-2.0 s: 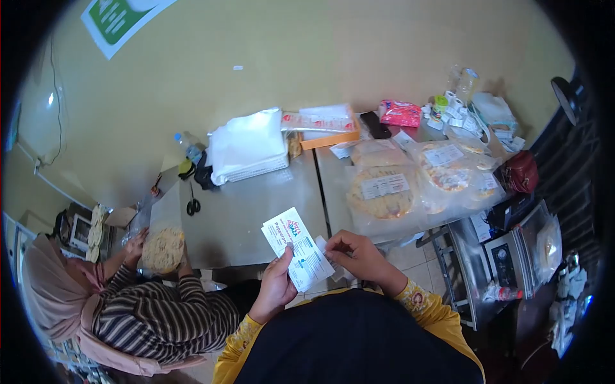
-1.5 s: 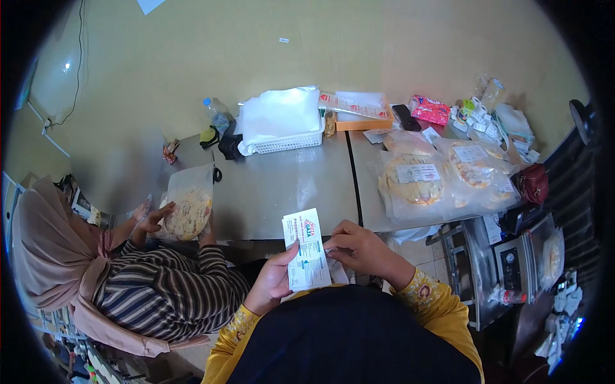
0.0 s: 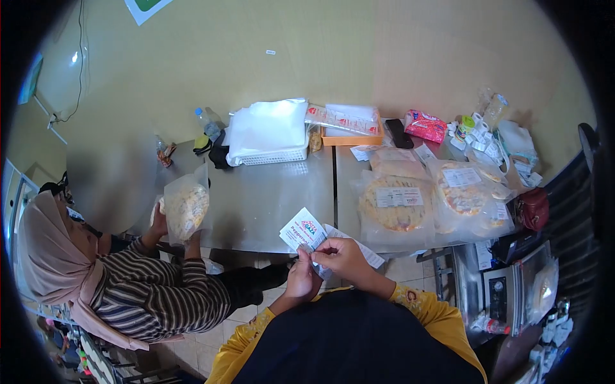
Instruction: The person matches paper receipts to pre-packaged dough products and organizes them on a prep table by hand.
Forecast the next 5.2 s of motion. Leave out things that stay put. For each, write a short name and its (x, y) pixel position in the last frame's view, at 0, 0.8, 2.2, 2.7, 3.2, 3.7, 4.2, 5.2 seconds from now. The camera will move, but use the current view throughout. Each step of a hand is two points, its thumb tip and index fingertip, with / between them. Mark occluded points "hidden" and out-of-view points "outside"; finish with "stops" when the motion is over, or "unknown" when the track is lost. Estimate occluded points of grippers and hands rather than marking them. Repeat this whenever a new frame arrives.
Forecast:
stack of printed paper labels: (306, 236) (256, 266) (250, 282) (240, 281) (237, 284) (243, 280) (284, 262) (331, 240)
large pizza in clear bag: (186, 209) (186, 209) (186, 209) (186, 209) (186, 209) (311, 218) (369, 209) (402, 203)
single printed paper label: hidden hidden (295, 246) (344, 229) (332, 207) (327, 206) (363, 190) (411, 189)
long strip of small stickers: (357, 249) (277, 289) (270, 286) (300, 270) (285, 270) (293, 273) (317, 271) (358, 250)
left hand: (298, 249)/(320, 238) (251, 270)/(270, 262) (250, 288)/(259, 287) (238, 287)/(249, 288) (235, 288)/(243, 290) (241, 286)/(252, 287) (282, 268)/(292, 269) (328, 241)/(338, 236)
right hand: (314, 257)/(317, 255) (277, 275)/(281, 266) (301, 253)/(303, 253) (340, 239)/(341, 238) (322, 213)/(323, 215) (323, 218)/(321, 213) (388, 184)/(378, 178) (367, 251)/(370, 245)

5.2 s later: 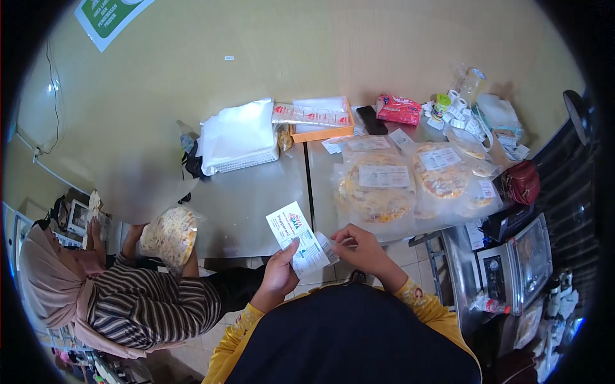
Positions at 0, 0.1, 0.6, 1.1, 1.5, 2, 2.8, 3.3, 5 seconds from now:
stack of printed paper labels: (298, 240) (291, 246) (255, 275) (240, 290) (233, 292) (231, 288) (234, 279) (245, 283) hidden
long strip of small stickers: (327, 248) (318, 251) (276, 284) (261, 308) (253, 303) (250, 288) (269, 288) hidden hidden
left hand: (294, 242)/(306, 235) (287, 247)/(300, 240) (247, 274)/(266, 269) (230, 289)/(250, 287) (224, 291)/(245, 287) (220, 292)/(242, 286) (227, 288)/(245, 280) (238, 285)/(252, 278) (456, 304)/(453, 305)
right hand: (336, 248)/(339, 242) (323, 254)/(325, 249) (280, 284)/(275, 279) (259, 302)/(254, 299) (257, 300)/(255, 297) (233, 304)/(235, 302) (232, 294)/(238, 292) (252, 279)/(258, 267) (435, 306)/(437, 297)

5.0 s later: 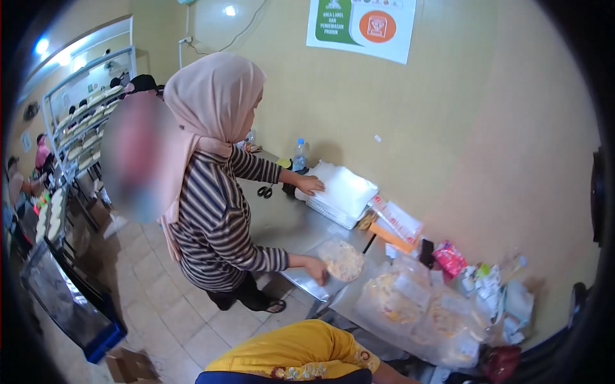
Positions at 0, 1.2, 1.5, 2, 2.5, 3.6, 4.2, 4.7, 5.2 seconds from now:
right hand: outside/(394, 383) outside outside outside outside unknown

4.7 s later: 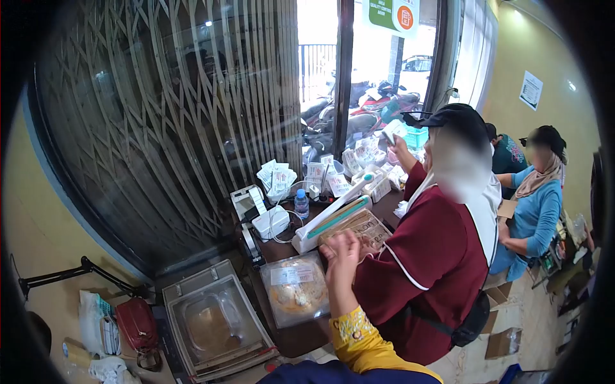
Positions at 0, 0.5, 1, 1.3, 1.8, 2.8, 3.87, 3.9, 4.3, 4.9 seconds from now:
fanned bundle of printed paper labels: (395, 132) (351, 241) outside hidden hidden hidden hidden hidden hidden hidden
left hand: (199, 344)/(202, 340) (191, 368)/(194, 364) outside unknown
right hand: (340, 239)/(344, 233) (351, 241)/(347, 233) outside outside unknown

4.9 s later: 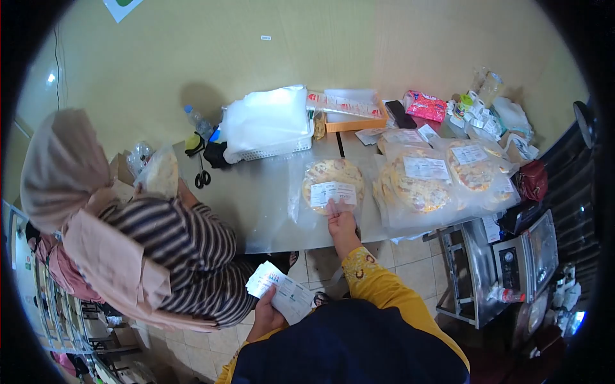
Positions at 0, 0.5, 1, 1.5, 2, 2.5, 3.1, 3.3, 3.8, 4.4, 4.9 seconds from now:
stack of printed paper labels: (281, 291) (277, 287) (283, 283) (293, 270) (358, 252) (389, 240) (419, 220) (411, 232) (331, 275) (287, 289) (301, 274)
small pizza in clear bag: (332, 186) (332, 186) (328, 196) (473, 205) (524, 161) (496, 153) stops
single printed paper label: (332, 194) (333, 180) (330, 186) (409, 167) (467, 153) (503, 144) hidden hidden hidden hidden hidden
long strip of small stickers: (333, 279) (317, 294) (350, 282) (384, 268) hidden hidden (448, 217) (438, 228) (361, 267) (302, 268) (319, 250)
left hand: (273, 287)/(277, 278) (270, 284)/(282, 279) (275, 279)/(289, 273) (284, 260)/(310, 258) (356, 235)/(361, 226) (388, 240)/(381, 228) (416, 215)/(413, 202) (408, 226)/(407, 210) (321, 270)/(326, 254) (267, 287)/(278, 268) (280, 270)/(292, 249)
right hand: (341, 201)/(342, 199) (335, 205)/(334, 201) (339, 178)/(334, 174) (508, 175)/(500, 167) (538, 148)/(533, 144) (520, 165)/(515, 164) (483, 182)/(479, 178) (444, 216)/(439, 209) (342, 254)/(338, 255) (300, 260)/(302, 260) (308, 237)/(306, 234)

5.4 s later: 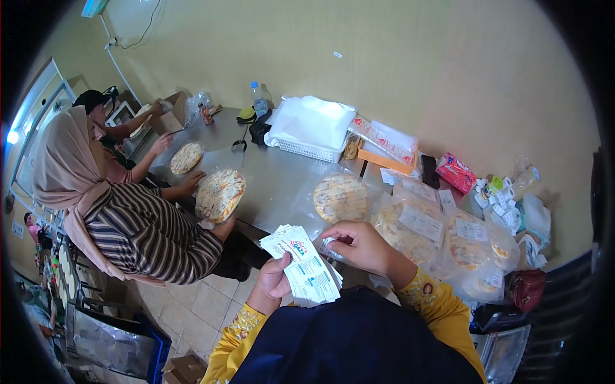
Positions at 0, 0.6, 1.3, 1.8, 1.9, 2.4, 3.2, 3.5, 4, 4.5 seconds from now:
stack of printed paper labels: (303, 265) (306, 265) (264, 255) (276, 237) (277, 239) (273, 251) (279, 265) (269, 264) (259, 263) (261, 264)
single printed paper label: hidden hidden hidden hidden hidden hidden (285, 263) (301, 261) (313, 252) (334, 230)
long strip of small stickers: (329, 248) (335, 254) (293, 270) (304, 228) (306, 232) (293, 237) (306, 279) (295, 272) (278, 262) (287, 270)
left hand: (285, 256)/(304, 241) (287, 255)/(305, 242) (252, 240)/(274, 235) (269, 226)/(287, 221) (269, 230)/(287, 225) (266, 245)/(278, 236) (272, 255)/(282, 254) (262, 254)/(274, 254) (251, 255)/(259, 254) (254, 253)/(264, 252)
right hand: (330, 246)/(324, 238) (334, 249)/(325, 242) (287, 256)/(288, 251) (280, 252)/(284, 248) (280, 256)/(283, 253) (280, 260)/(289, 249) (293, 262)/(294, 259) (310, 261)/(310, 258) (321, 254)/(321, 254) (336, 239)/(337, 239)

